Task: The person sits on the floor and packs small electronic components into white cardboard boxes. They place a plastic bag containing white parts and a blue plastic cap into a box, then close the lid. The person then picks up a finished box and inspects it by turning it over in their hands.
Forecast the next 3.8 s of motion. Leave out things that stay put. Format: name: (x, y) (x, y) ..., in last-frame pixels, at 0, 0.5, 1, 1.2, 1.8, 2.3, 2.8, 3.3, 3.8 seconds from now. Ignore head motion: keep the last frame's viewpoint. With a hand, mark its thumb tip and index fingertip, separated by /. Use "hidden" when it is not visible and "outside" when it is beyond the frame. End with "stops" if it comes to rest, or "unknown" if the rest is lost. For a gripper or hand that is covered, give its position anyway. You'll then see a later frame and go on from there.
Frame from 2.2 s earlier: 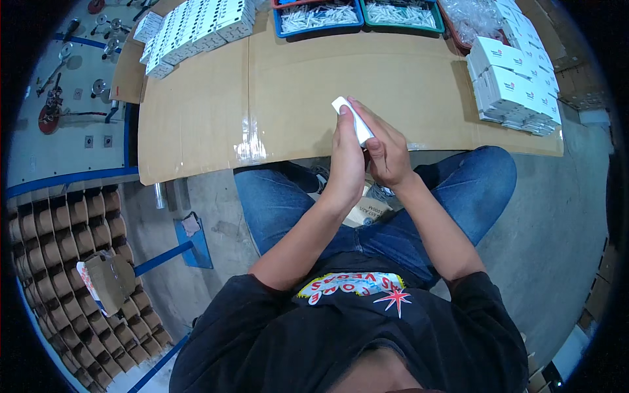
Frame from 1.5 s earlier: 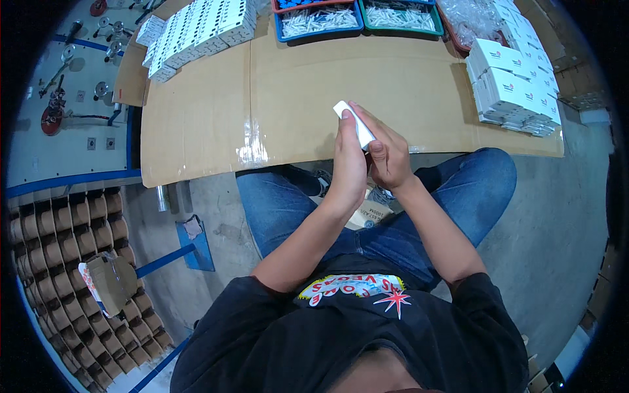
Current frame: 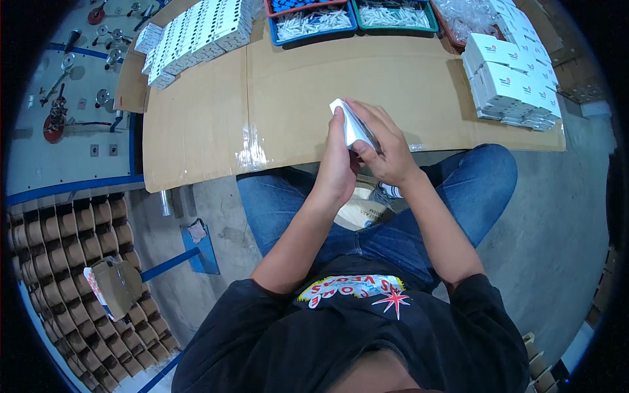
left hand: (334, 107)/(361, 113) (342, 110)/(367, 111) (344, 111)/(364, 111) (344, 110)/(364, 110) (339, 110)/(361, 108) (350, 122)/(344, 97) (361, 129)/(336, 101) (353, 133)/(342, 104) (340, 153)/(359, 148)
right hand: (352, 145)/(351, 104) (352, 145)/(357, 99) (361, 140)/(357, 101) (361, 138)/(357, 102) (370, 128)/(356, 97) (359, 126)/(351, 101) (364, 141)/(353, 105) (375, 137)/(358, 105) (359, 131)/(350, 103)

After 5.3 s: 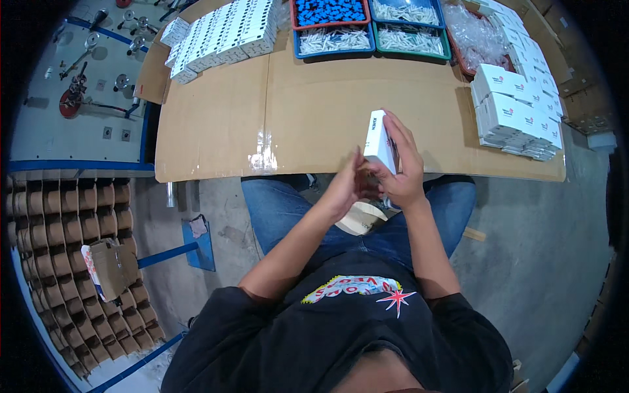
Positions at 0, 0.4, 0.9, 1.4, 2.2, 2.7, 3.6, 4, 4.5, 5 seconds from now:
small white cardboard box: (379, 143) (348, 150) (340, 148) (327, 135) (328, 165) (334, 161) (318, 169) (320, 175) (317, 169) (313, 161)
left hand: (357, 151)/(381, 164) (330, 134)/(358, 131) (325, 136)/(350, 135) (334, 154)/(306, 105) (331, 160)/(340, 137) (338, 185)/(329, 130) (309, 184)/(314, 147) (312, 189)/(316, 149) (317, 191)/(309, 138) (283, 160)/(309, 127)
right hand: (364, 165)/(383, 117) (336, 181)/(350, 127) (332, 170)/(338, 129) (349, 163)/(348, 124) (338, 194)/(333, 136) (329, 163)/(336, 140) (320, 169)/(322, 147) (325, 170)/(323, 150) (324, 166)/(324, 141) (317, 195)/(320, 141)

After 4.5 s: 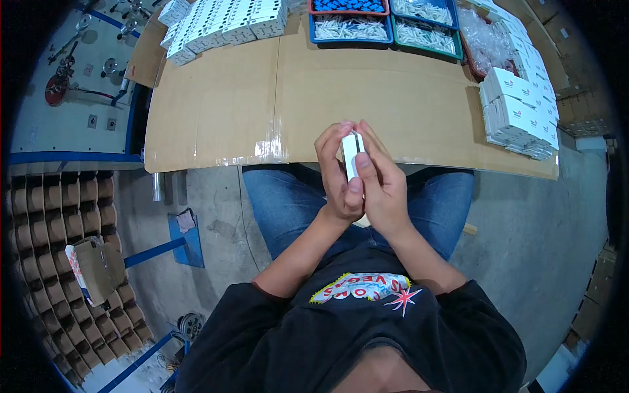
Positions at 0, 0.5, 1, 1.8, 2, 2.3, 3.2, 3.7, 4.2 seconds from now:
small white cardboard box: (353, 157) (346, 149) (338, 147) (333, 165) (333, 166) (335, 150) (356, 152) stops
left hand: (359, 181)/(342, 124) (319, 146)/(337, 114) (328, 183)/(326, 116) (319, 185)/(322, 130) (320, 184)/(322, 131) (306, 139)/(329, 116) (321, 126)/(362, 133) (335, 135)/(368, 137) (337, 138)/(361, 140)
right hand: (361, 154)/(357, 129) (349, 185)/(356, 128) (334, 165)/(344, 132) (350, 175)/(344, 138) (350, 175)/(344, 138) (354, 161)/(351, 134) (360, 183)/(363, 138) (363, 174)/(362, 148) (367, 168)/(362, 142)

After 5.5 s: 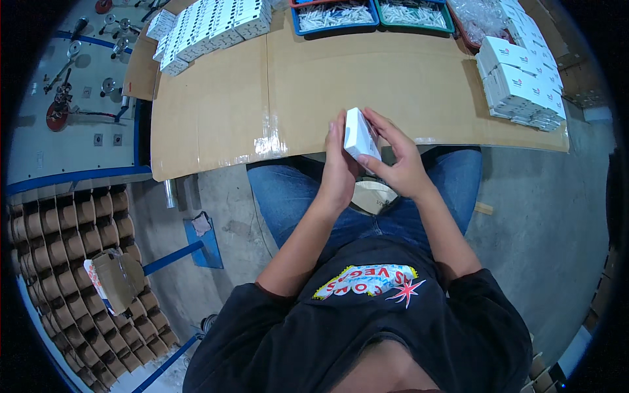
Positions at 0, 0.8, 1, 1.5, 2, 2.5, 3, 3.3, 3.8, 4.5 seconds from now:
small white cardboard box: (361, 139) (356, 139) (356, 140) (355, 140) (363, 134) (356, 129) (357, 133) (359, 135) (347, 134) (346, 135)
left hand: (332, 121)/(351, 109) (341, 126)/(363, 122) (342, 126)/(363, 123) (340, 128)/(363, 124) (353, 128)/(350, 114) (366, 139)/(339, 108) (370, 151)/(339, 113) (363, 136)/(342, 110) (325, 121)/(331, 109) (321, 120)/(339, 114)
right hand: (361, 159)/(365, 115) (357, 154)/(355, 121) (359, 152)/(355, 123) (364, 148)/(353, 123) (359, 144)/(361, 111) (366, 147)/(360, 115) (373, 150)/(363, 119) (379, 139)/(362, 115) (381, 132)/(369, 124) (376, 134)/(365, 127)

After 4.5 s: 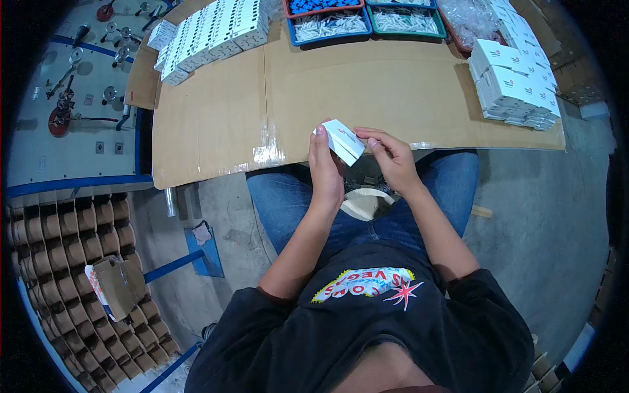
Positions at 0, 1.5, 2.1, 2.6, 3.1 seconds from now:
small white cardboard box: (341, 141) (340, 153) (346, 153) (360, 148) (364, 152)
left hand: (316, 128)/(334, 121) (309, 138)/(338, 128) (320, 136)/(344, 128) (340, 138)/(347, 126) (348, 136)/(372, 140)
right hand: (371, 140)/(360, 134) (367, 146)/(357, 139) (367, 146)/(359, 134) (353, 160)/(358, 126) (355, 164)/(358, 129)

